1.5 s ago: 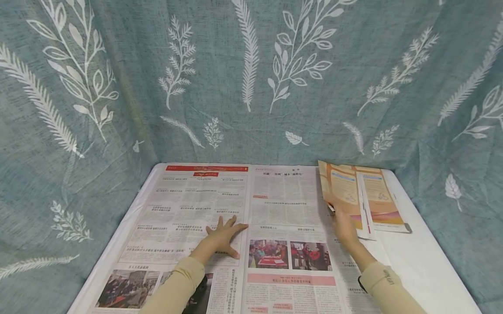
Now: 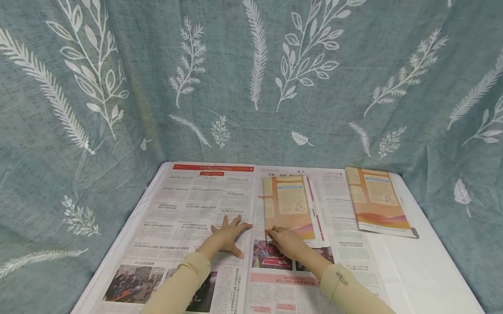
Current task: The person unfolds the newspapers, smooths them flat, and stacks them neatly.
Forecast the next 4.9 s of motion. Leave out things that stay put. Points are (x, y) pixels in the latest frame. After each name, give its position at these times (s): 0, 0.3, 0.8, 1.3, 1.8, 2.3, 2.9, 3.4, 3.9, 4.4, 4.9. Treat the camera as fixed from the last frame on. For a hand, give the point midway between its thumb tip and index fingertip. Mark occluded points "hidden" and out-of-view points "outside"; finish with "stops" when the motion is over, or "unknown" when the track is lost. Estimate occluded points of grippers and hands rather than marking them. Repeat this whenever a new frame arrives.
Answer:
right hand: (259, 234) (259, 237) (277, 222) (308, 212) (307, 216) (305, 217) stops

